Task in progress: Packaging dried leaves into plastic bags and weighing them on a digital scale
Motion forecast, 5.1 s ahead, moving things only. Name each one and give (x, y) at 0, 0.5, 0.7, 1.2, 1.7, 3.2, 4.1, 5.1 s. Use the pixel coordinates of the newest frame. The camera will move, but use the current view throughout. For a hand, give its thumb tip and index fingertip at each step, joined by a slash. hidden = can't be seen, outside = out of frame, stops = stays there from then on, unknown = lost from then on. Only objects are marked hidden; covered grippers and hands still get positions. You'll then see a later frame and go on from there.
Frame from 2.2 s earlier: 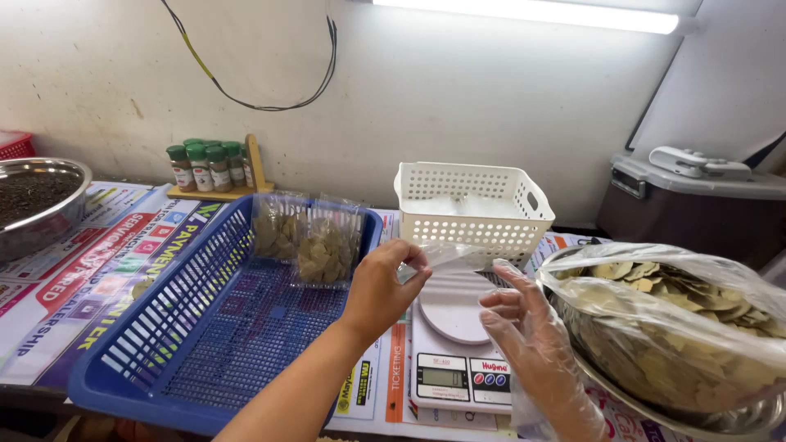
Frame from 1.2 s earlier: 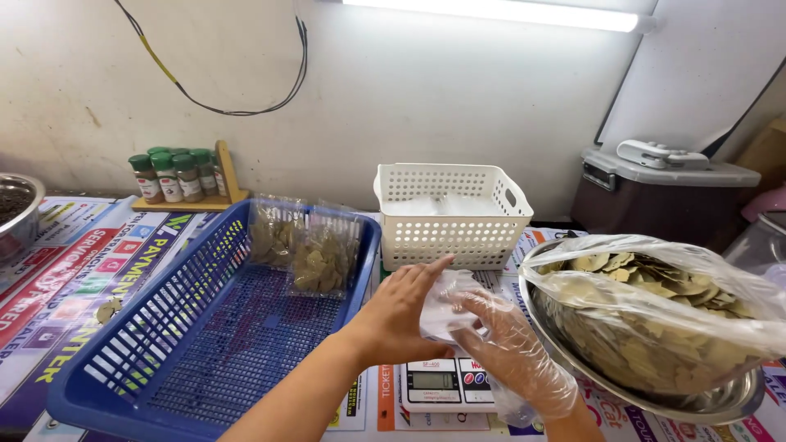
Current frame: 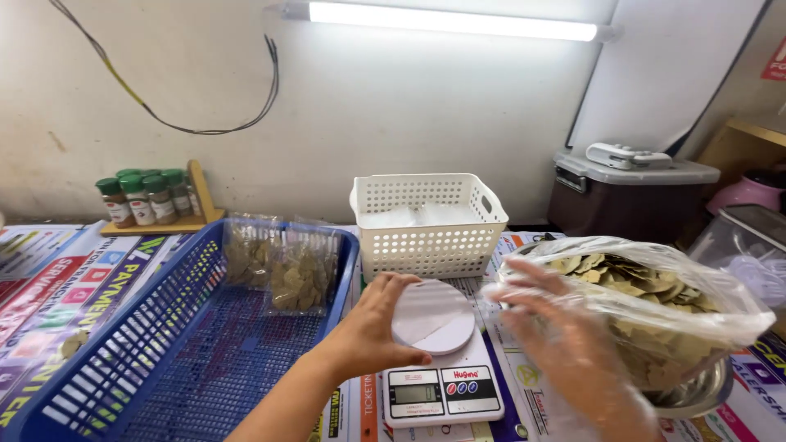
small clear plastic bag: (424, 312) (417, 302) (414, 296) (422, 304) (413, 299) stops
small pinch of dried bay leaves: hidden hidden (631, 266) (528, 255) (398, 312) stops
handful of dried bay leaves: hidden hidden hidden hidden hidden (646, 256) (619, 268) (661, 236)
left hand: (428, 363)/(420, 284) (426, 343)/(408, 267) (424, 343)/(404, 265) (428, 357)/(418, 273) (426, 351)/(407, 268) (428, 340)/(409, 263) (426, 342)/(401, 259) (424, 347)/(408, 269)
right hand: (504, 313)/(490, 303) (617, 274)/(608, 266) (625, 269)/(627, 258) (525, 274)/(511, 254) (473, 274)/(461, 260) (676, 252)/(675, 242) (619, 277)/(626, 256) (674, 251)/(668, 242)

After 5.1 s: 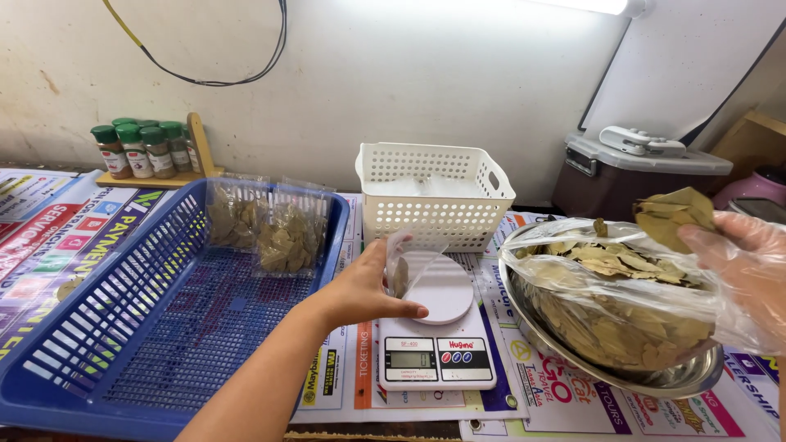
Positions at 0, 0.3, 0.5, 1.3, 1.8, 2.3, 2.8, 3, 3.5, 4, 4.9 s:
small clear plastic bag: (411, 264) (409, 267) (413, 267) (408, 263) (412, 267) (413, 266) (409, 265) (402, 267) (424, 269) (433, 291) (436, 294)
handful of dried bay leaves: (673, 217) (539, 240) (464, 226) (399, 266) (403, 270) (404, 271) (404, 270) (399, 271) (424, 278) (427, 290) (430, 291)
left hand: (424, 314)/(411, 236) (423, 318)/(408, 234) (423, 319)/(408, 236) (423, 311)/(391, 226) (425, 315)/(398, 232) (425, 314)/(396, 231) (417, 315)/(397, 241) (421, 317)/(395, 241) (417, 298)/(412, 291) (404, 263)/(391, 232) (413, 310)/(416, 269)
right hand: (685, 233)/(679, 224) (550, 256)/(532, 235) (479, 240)/(475, 217) (481, 187)/(480, 184) (601, 226)/(604, 220) (583, 196)/(587, 207) (417, 232)/(423, 228) (417, 276)/(423, 266) (443, 274)/(444, 269) (464, 311)/(483, 275) (479, 326)/(481, 299)

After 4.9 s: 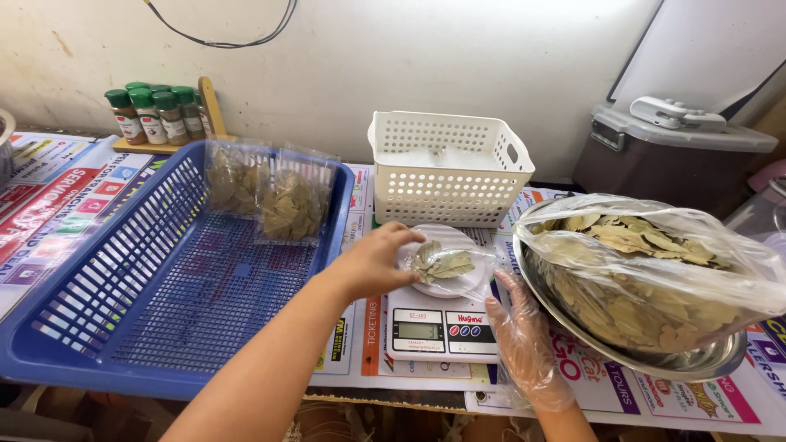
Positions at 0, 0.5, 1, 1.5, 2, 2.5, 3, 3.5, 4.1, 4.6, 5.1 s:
small clear plastic bag: (447, 265) (448, 273) (440, 240) (437, 238) (434, 228) (437, 230) (432, 229) (433, 228) (438, 229) (430, 227) (437, 215)
handful of dried bay leaves: (441, 263) (437, 266) (430, 242) (426, 239) (424, 231) (427, 237) (425, 234) (426, 234) (430, 236) hidden hidden
few dried bay leaves: hidden hidden hidden hidden (608, 236) (502, 189) hidden hidden hidden hidden hidden
few dried bay leaves: hidden hidden hidden hidden hidden hidden hidden (667, 227) (535, 180) hidden hidden
left hand: (422, 281)/(427, 240) (432, 304)/(444, 250) (424, 254)/(432, 238) (423, 257)/(432, 242) (410, 250)/(423, 234) (409, 254)/(419, 235) (403, 249)/(419, 231) (405, 249)/(421, 236) (405, 253)/(425, 234) (406, 256)/(418, 231) (395, 255)/(412, 221)
right hand: (490, 299)/(493, 272) (465, 312)/(487, 256) (467, 284)/(464, 242) (620, 252)/(621, 210) (626, 255)/(623, 240) (529, 201)/(516, 193) (618, 211)/(607, 216) (668, 240)/(651, 237) (534, 191)/(529, 176) (454, 203)/(456, 196) (472, 207)/(470, 202)

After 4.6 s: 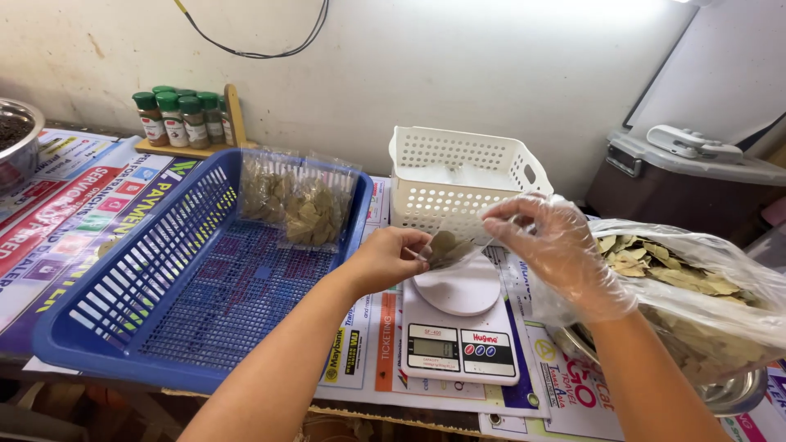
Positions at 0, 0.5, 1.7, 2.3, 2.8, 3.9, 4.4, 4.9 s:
small clear plastic bag: (452, 244) (459, 232) (457, 279) (473, 280) (460, 261) (456, 244) stops
few dried bay leaves: hidden hidden hidden hidden hidden (686, 277) (510, 223) hidden
left hand: (426, 272)/(438, 247) (416, 270)/(434, 237) (346, 282)/(356, 259) (450, 317)/(469, 248) (433, 274)/(449, 243) (437, 258)/(443, 251) (441, 265)/(438, 260) (435, 262)/(444, 251)
right hand: (482, 223)/(484, 216) (498, 227)/(496, 222) (524, 356)/(522, 333) (518, 347)/(515, 317) (511, 258)/(502, 233) (710, 281)/(702, 279) (529, 219)/(515, 219) (553, 230)/(546, 209)

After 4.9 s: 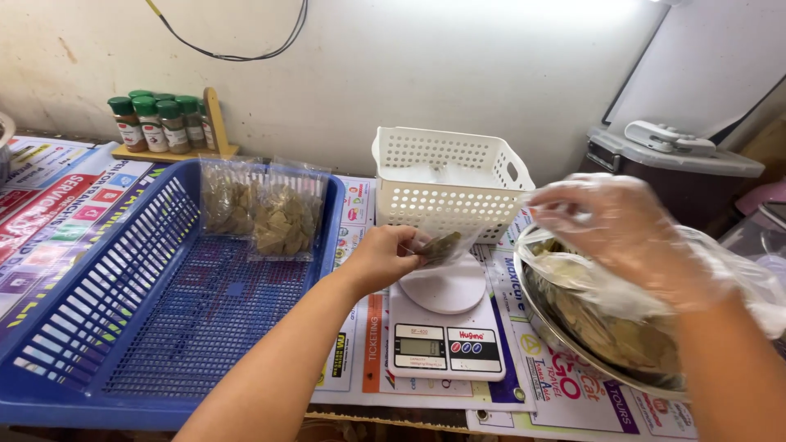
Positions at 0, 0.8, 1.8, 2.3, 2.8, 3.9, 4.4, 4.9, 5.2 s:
small clear plastic bag: (443, 244) (443, 245) (443, 255) (441, 272) (446, 273) (449, 275) (442, 257) (445, 248) (443, 245)
left hand: (421, 261)/(430, 250) (416, 263)/(435, 251) (424, 271)/(434, 253) (396, 263)/(422, 240) (420, 261)/(423, 265) (413, 271)/(434, 259) (427, 299)/(449, 245) (414, 261)/(422, 242) (417, 260)/(419, 256)
right hand: (534, 225)/(526, 205) (631, 224)/(617, 217) (462, 268)/(462, 258) (475, 285)/(468, 273) (521, 347)/(513, 323) (515, 353)/(506, 334) (458, 297)/(451, 255) (639, 259)/(596, 242) (647, 283)/(628, 271)

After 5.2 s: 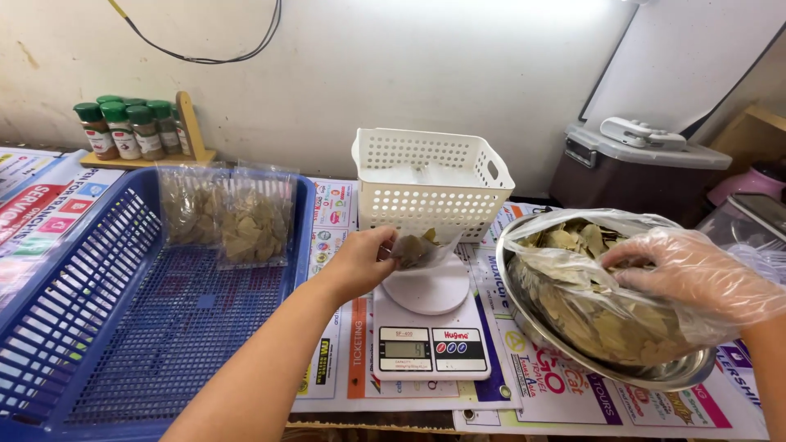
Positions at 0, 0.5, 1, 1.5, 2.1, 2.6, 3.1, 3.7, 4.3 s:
small clear plastic bag: (421, 247) (424, 244) (425, 246) (425, 247) (426, 249) (427, 250) (427, 249) (421, 258) (422, 268)
few dried bay leaves: hidden hidden hidden hidden (616, 251) (596, 208) hidden hidden hidden
left hand: (395, 262)/(397, 259) (401, 257)/(404, 255) (401, 260)/(405, 257) (401, 262)/(406, 254) (403, 264)/(408, 256) (404, 264)/(409, 256) (402, 270)/(408, 251) (405, 268)/(412, 251) (387, 256)/(401, 240)
right hand: (620, 277)/(603, 266) (671, 227)/(657, 221) (655, 283)/(657, 295) (652, 238)/(640, 237) (635, 270)/(599, 237) (594, 217)/(578, 218) (462, 221)/(452, 208) (415, 271)/(419, 249) (456, 301)/(445, 295)

